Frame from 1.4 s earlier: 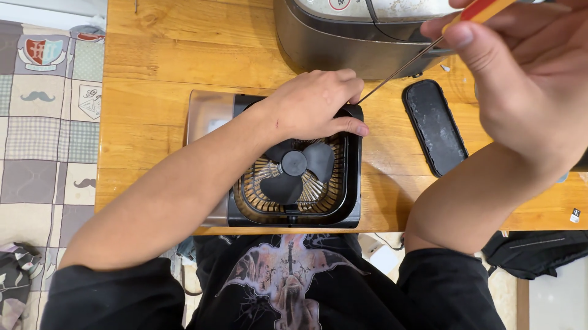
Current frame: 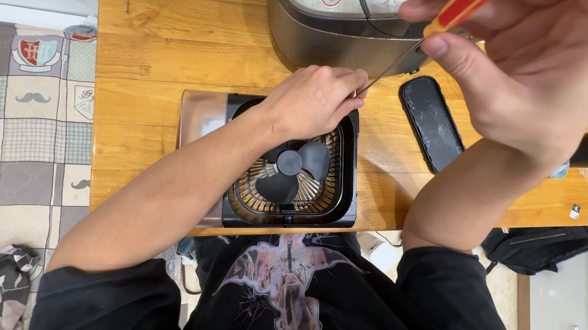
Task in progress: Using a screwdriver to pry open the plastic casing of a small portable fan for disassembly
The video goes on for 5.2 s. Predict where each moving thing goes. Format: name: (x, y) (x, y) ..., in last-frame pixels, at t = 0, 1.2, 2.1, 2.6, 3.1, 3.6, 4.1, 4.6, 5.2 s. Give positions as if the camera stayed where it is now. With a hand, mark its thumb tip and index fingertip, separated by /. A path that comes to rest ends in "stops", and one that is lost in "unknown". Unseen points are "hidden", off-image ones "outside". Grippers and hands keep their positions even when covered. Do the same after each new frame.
red and yellow screwdriver: (423, 41) (427, 41) (438, 41) (431, 38) (432, 37) (433, 36) (431, 39) (427, 40) (418, 39)
left hand: (360, 101)/(353, 95) (371, 94)/(357, 91) (373, 97)/(368, 88) (367, 93)/(363, 88) (363, 93)/(362, 90) (361, 94)/(365, 90) (366, 99)/(355, 97) (365, 100)/(349, 100) (365, 99)/(348, 100)
right hand: (425, 26)/(432, 32) (434, 10)/(445, 21) outside/(455, 15) outside/(462, 6) unknown

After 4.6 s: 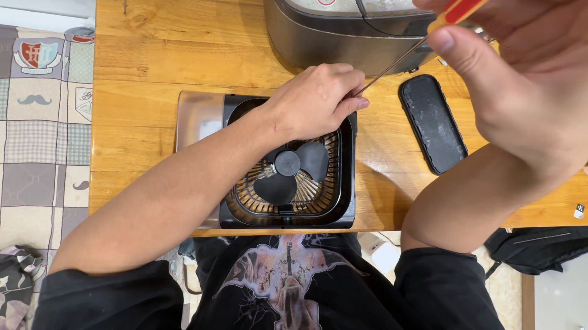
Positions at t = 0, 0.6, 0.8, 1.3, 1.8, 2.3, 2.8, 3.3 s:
red and yellow screwdriver: (424, 39) (415, 38) (415, 40) (424, 39) (407, 36) (413, 36) (420, 36) (410, 38)
right hand: (432, 14)/(439, 22) (418, 11)/(443, 31) (411, 9)/(455, 10) (422, 12)/(449, 16) (395, 18)/outside (412, 10)/(450, 15) (412, 12)/(436, 25) (408, 10)/(436, 16)

